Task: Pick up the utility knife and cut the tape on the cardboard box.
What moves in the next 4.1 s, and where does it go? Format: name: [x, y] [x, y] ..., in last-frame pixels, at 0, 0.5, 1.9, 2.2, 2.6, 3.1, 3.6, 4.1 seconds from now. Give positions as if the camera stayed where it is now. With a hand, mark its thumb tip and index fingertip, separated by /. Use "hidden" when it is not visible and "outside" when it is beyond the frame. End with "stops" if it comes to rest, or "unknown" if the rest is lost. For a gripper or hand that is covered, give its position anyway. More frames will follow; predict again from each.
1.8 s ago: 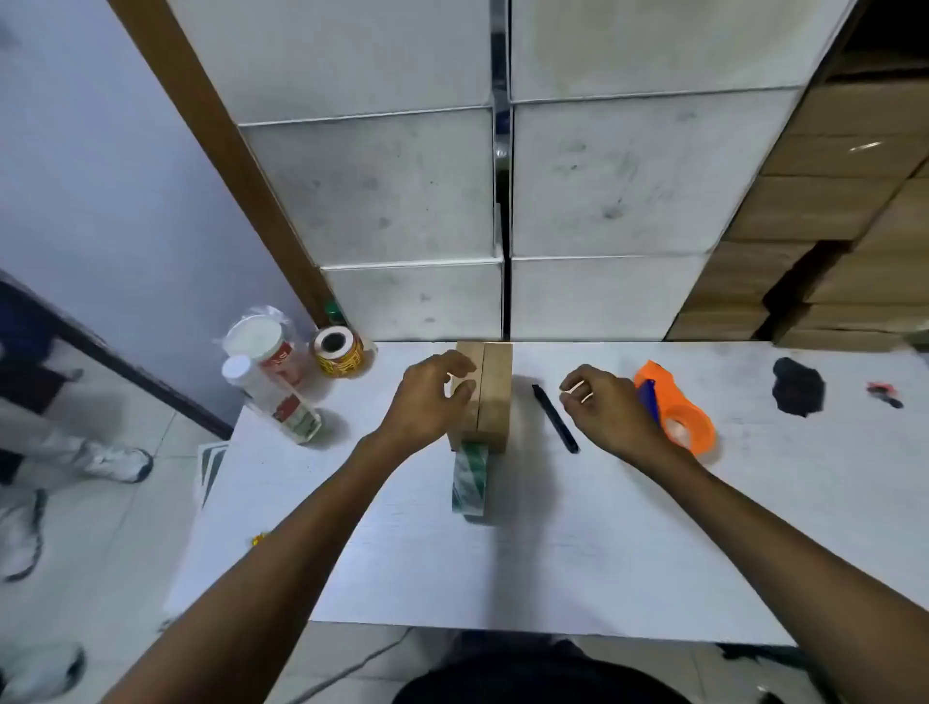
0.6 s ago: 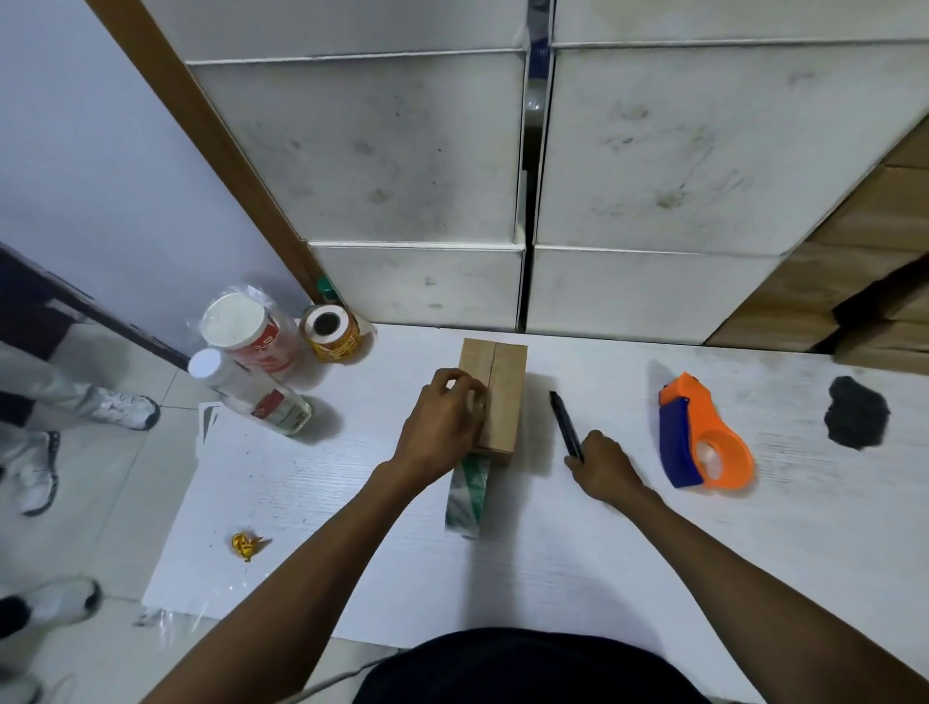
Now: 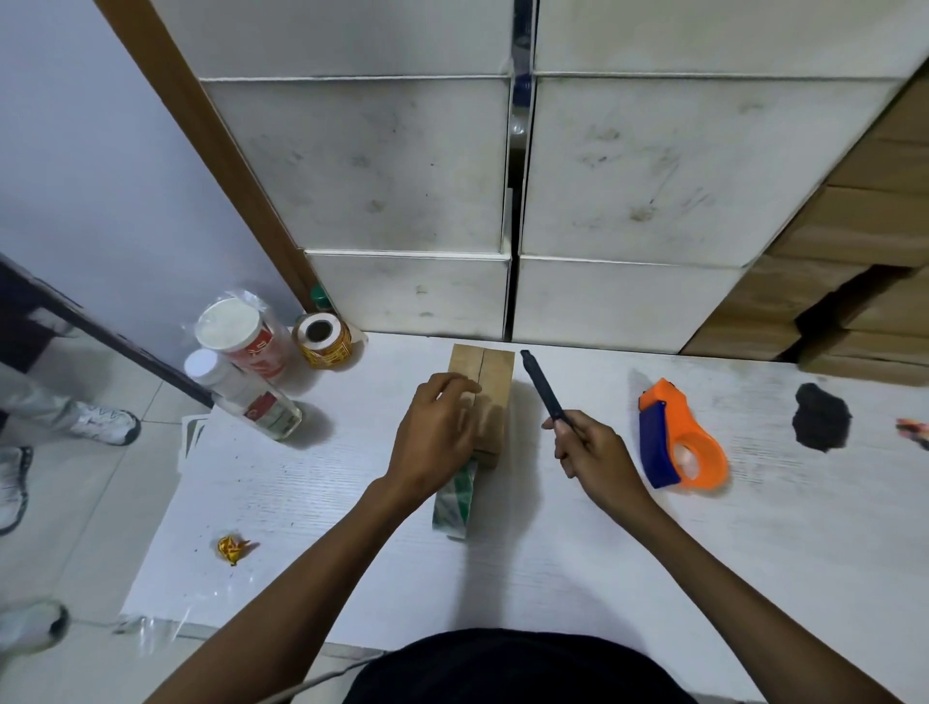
black utility knife: [547, 396] [505, 412] [515, 444] [510, 473] [504, 483] [489, 480] [484, 480] [562, 484]
left hand: [476, 409]/[478, 389] [497, 400]/[510, 396] [458, 471]/[416, 414] [450, 514]/[451, 405] [441, 517]/[459, 410] [439, 522]/[458, 411] stops
right hand: [561, 424]/[544, 428] [515, 434]/[515, 459] [519, 449]/[522, 460] [518, 477]/[524, 491] [512, 486]/[522, 497] [493, 483]/[510, 489] [483, 477]/[499, 482] [561, 480]/[575, 494]

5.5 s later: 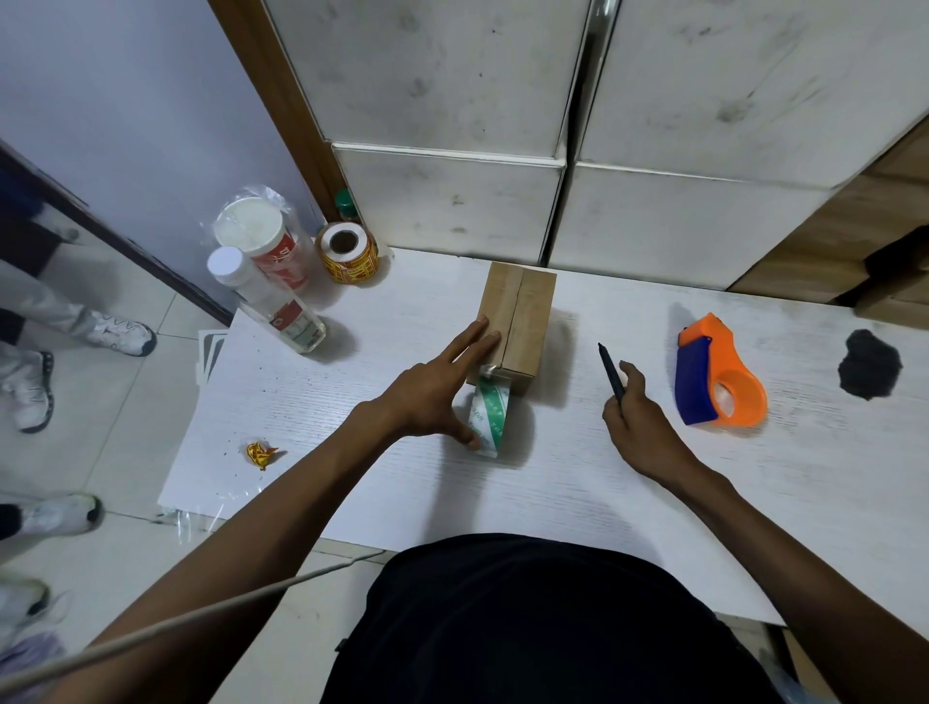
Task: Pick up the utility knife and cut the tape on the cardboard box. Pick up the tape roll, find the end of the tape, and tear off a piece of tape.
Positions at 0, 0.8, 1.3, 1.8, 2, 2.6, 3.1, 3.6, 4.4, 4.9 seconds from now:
green and white roll of clear tape: [489, 417] [489, 425] [484, 443] [484, 443] [484, 443] [484, 443] [485, 430] [506, 387] [526, 348] [536, 320]
left hand: [475, 446]/[494, 329] [497, 439]/[457, 366] [488, 351]/[480, 317] [489, 360]/[499, 336] [487, 369]/[499, 335] [467, 376]/[448, 364] [483, 424]/[487, 385] [477, 395]/[477, 372] [478, 317]/[482, 313] [432, 329]/[473, 273]
right hand: [609, 407]/[620, 368] [617, 407]/[627, 377] [591, 374]/[603, 343] [505, 375]/[509, 346] [512, 369]/[517, 350] [523, 403]/[525, 411] [486, 439]/[483, 424] [478, 451]/[494, 370] [489, 386]/[502, 297] [492, 344]/[520, 254]

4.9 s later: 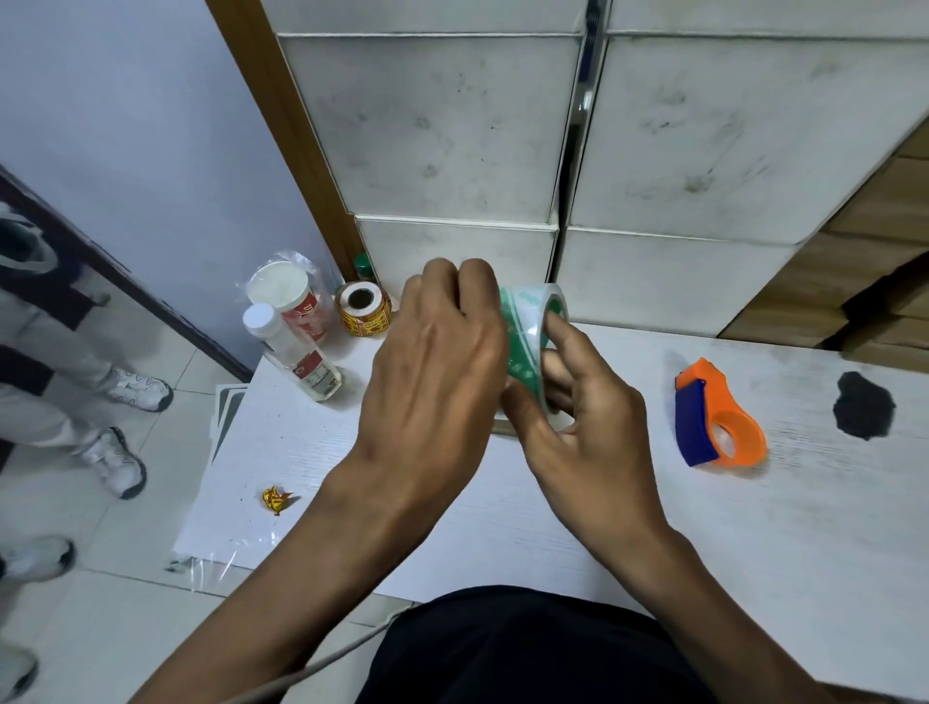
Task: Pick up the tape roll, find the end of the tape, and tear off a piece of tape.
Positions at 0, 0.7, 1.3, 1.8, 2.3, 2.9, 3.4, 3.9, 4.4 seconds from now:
green and white roll of clear tape: [531, 353] [559, 326] [559, 313] [592, 302] [588, 307] [571, 308] [562, 331] [559, 305] [579, 257]
left hand: [445, 363]/[479, 316] [525, 295]/[522, 292] [481, 295]/[504, 290] [552, 280]/[548, 251] [509, 273]/[527, 281] [522, 248]/[535, 267] [519, 228]/[521, 243] [484, 240]/[502, 277] [519, 263]/[546, 285]
right hand: [496, 374]/[517, 300] [526, 342]/[556, 274] [524, 324]/[531, 322] [537, 326]/[541, 289] [524, 338]/[537, 319] [549, 313]/[541, 276] [542, 314]/[545, 282] [522, 300]/[536, 327] [567, 320]/[563, 245]

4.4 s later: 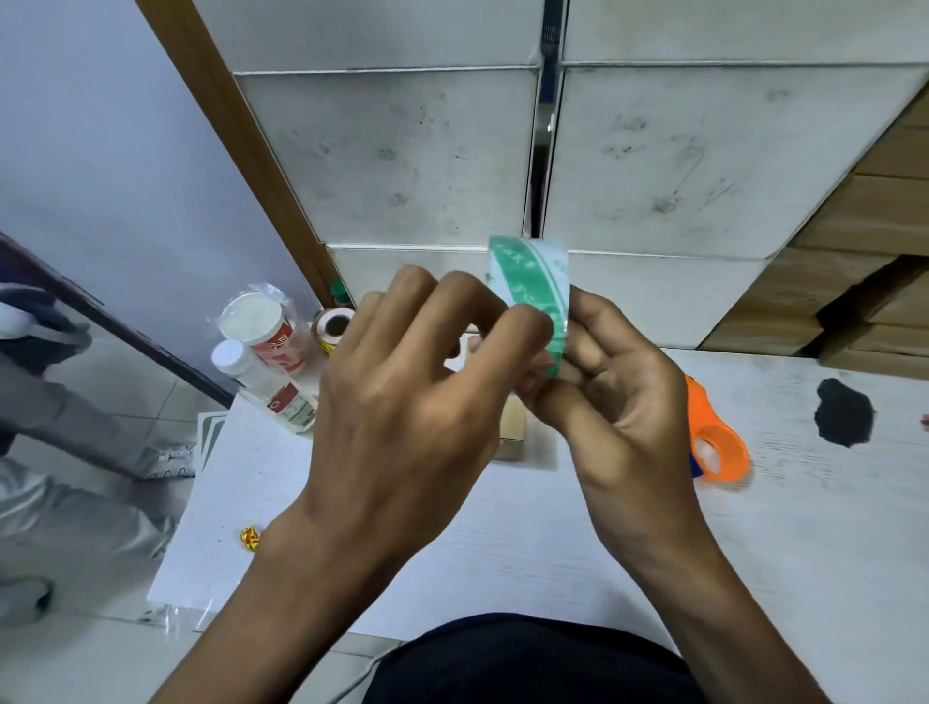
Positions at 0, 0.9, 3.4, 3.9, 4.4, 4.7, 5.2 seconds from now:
green and white roll of clear tape: [528, 309] [526, 313] [502, 385] [511, 388] [520, 390] [522, 381] [522, 409]
left hand: [471, 314]/[500, 334] [488, 321]/[478, 337] [496, 384]/[492, 355] unknown
right hand: [523, 369]/[516, 291] [515, 363]/[522, 270] [540, 381]/[544, 368] unknown

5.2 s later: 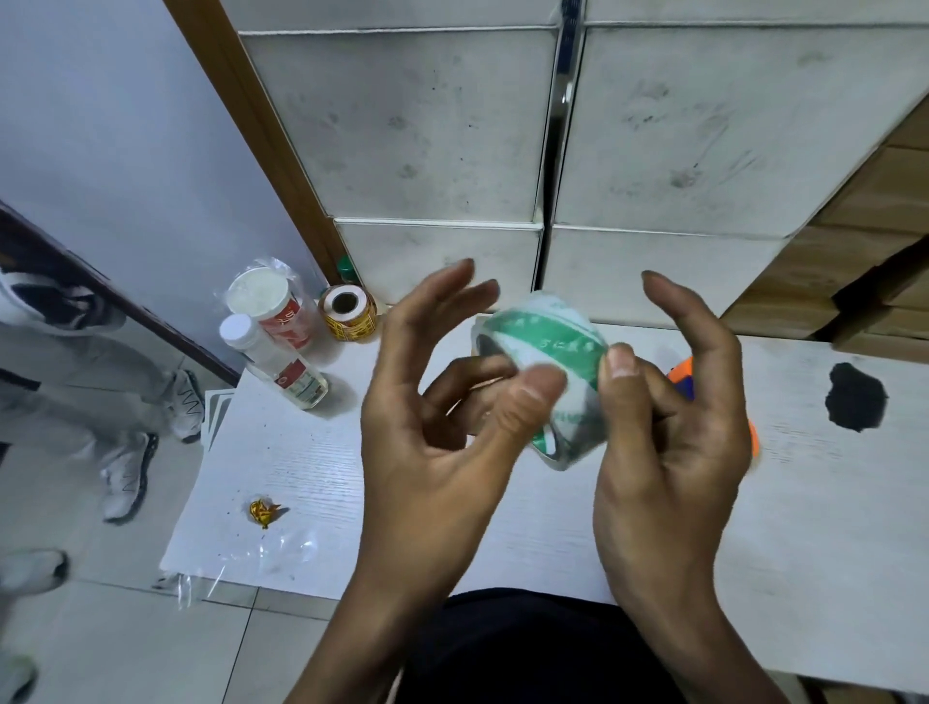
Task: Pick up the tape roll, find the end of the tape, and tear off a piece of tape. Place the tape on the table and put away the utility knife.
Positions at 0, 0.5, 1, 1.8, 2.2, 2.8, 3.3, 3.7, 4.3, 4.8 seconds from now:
green and white roll of clear tape: [541, 377] [532, 370] [499, 390] [486, 391] [479, 371] [579, 388] [689, 393] [685, 404] [667, 412] [662, 415]
orange and blue tape dispenser: [688, 385] [688, 385] [688, 385] [688, 385] [688, 385] [688, 385] [688, 385] [745, 403] [745, 405] [735, 406]
left hand: [568, 351]/[488, 255] [569, 400]/[480, 261] [548, 364]/[487, 269] [506, 297]/[492, 253] [534, 365]/[500, 260] [537, 329]/[545, 306] [550, 383]/[557, 371] [515, 417]/[525, 410] [511, 433]/[523, 429] [497, 455]/[509, 456]
right hand: [608, 352]/[640, 282] [594, 378]/[634, 293] [564, 387]/[595, 323] [539, 399]/[579, 336] [521, 400]/[572, 319] [546, 415]/[559, 383] [655, 429]/[656, 406] [659, 447]/[651, 425] [630, 450]/[636, 423] [590, 436]/[612, 448]

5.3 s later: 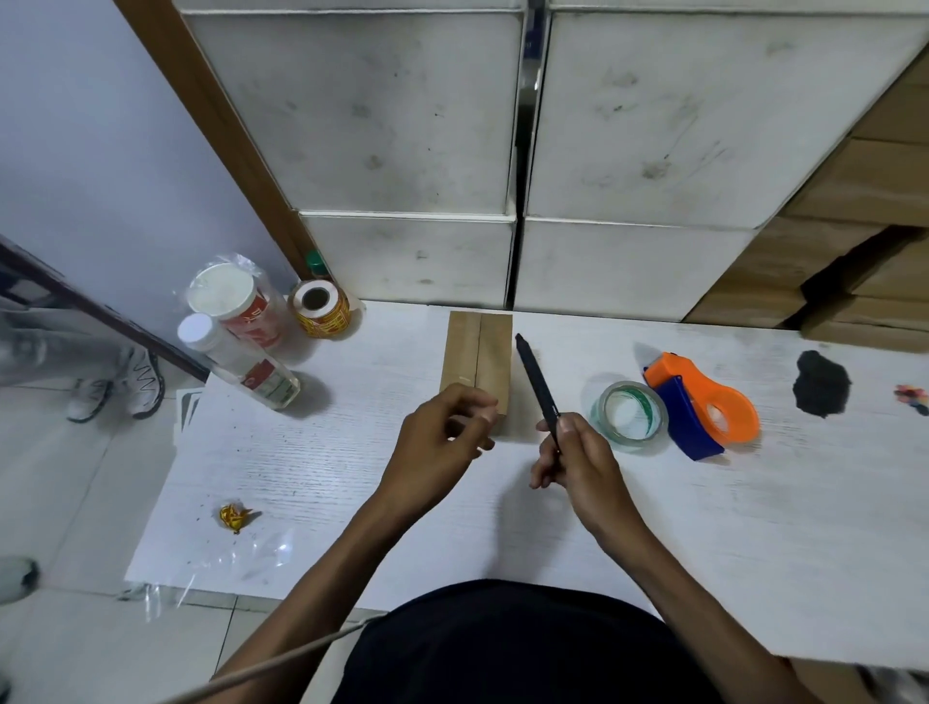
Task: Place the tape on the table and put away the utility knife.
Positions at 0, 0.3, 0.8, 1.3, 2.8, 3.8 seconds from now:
black utility knife: [543, 395] [537, 363] [540, 349] [536, 355] [523, 368] [556, 410]
left hand: [489, 411]/[496, 408] [536, 360]/[572, 379] [535, 371]/[570, 360] [529, 379]/[567, 357] [521, 391]/[555, 373] [474, 452]/[486, 436]
right hand: [561, 421]/[538, 439] [562, 390]/[505, 428] [546, 380]/[500, 441] [542, 387]/[484, 413] [522, 398]/[477, 450] [562, 443]/[551, 451]

